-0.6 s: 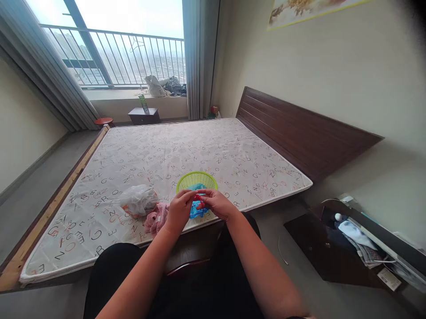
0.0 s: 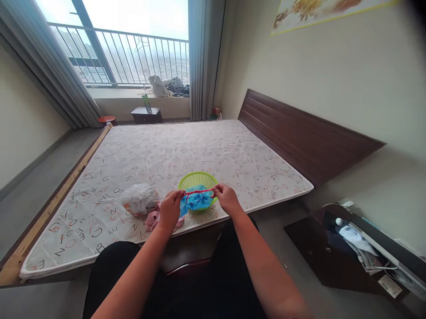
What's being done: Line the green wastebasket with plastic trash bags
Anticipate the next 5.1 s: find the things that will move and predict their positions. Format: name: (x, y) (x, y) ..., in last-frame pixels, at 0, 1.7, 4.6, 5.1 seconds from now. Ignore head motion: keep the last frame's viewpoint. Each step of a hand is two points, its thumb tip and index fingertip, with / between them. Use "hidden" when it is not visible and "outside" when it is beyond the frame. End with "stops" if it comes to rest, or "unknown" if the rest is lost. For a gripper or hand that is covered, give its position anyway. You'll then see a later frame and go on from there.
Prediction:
blue plastic bag: (196, 200) (193, 197) (97, 219) (97, 219)
left hand: (181, 192)/(185, 193) (156, 231)/(158, 233) unknown
right hand: (213, 187)/(214, 192) (207, 185)/(202, 183) (203, 233)/(198, 230) (195, 231)/(190, 227)

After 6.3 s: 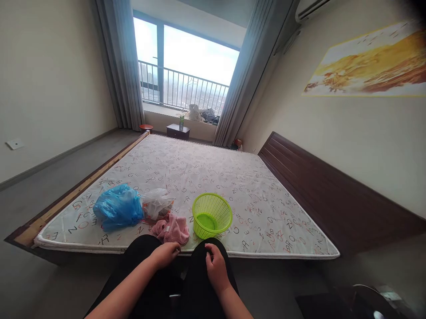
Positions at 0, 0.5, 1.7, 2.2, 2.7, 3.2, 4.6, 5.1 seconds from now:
left hand: (178, 252)/(180, 254) (175, 243)/(176, 246) (166, 237)/(169, 236) stops
right hand: (209, 253)/(205, 246) (218, 250)/(216, 244) (222, 250)/(220, 244) (224, 250)/(222, 244) (223, 250)/(222, 244) (224, 249)/(222, 244) (224, 249)/(224, 238) (220, 236)/(219, 225)

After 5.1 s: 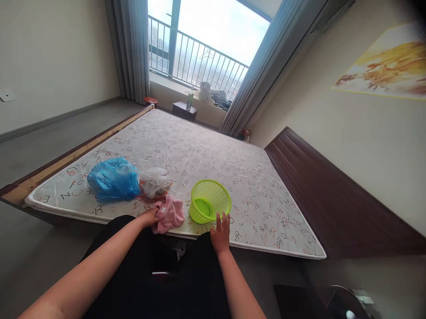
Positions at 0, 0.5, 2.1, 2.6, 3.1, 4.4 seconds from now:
green plastic wastebasket: (210, 202) (213, 204) (206, 210) stops
white plastic bag: (155, 183) (155, 183) hidden (172, 212) (169, 225) (169, 243)
right hand: (215, 225)/(216, 214) (219, 226)/(219, 222) (218, 233)/(222, 221) (195, 241)/(187, 229) (185, 236)/(182, 230) (181, 240)/(179, 236)

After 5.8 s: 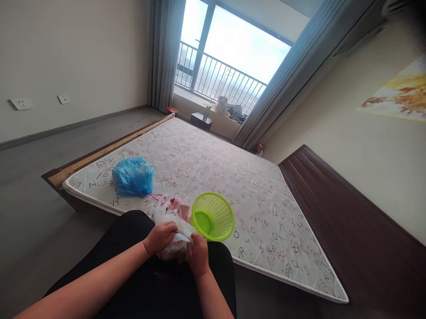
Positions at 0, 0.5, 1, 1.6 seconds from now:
left hand: (174, 230)/(176, 231) (178, 236)/(187, 226) unknown

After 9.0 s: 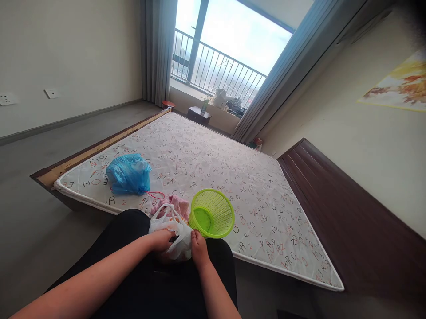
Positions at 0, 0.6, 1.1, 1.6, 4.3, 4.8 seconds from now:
white plastic bag: (173, 237) (174, 238) (174, 237) (174, 237) (165, 245) (167, 241)
right hand: (192, 230)/(187, 236) (192, 230)/(188, 236) (193, 230)/(188, 236) (193, 230)/(189, 236) (173, 248)/(172, 243) (177, 245)/(173, 240)

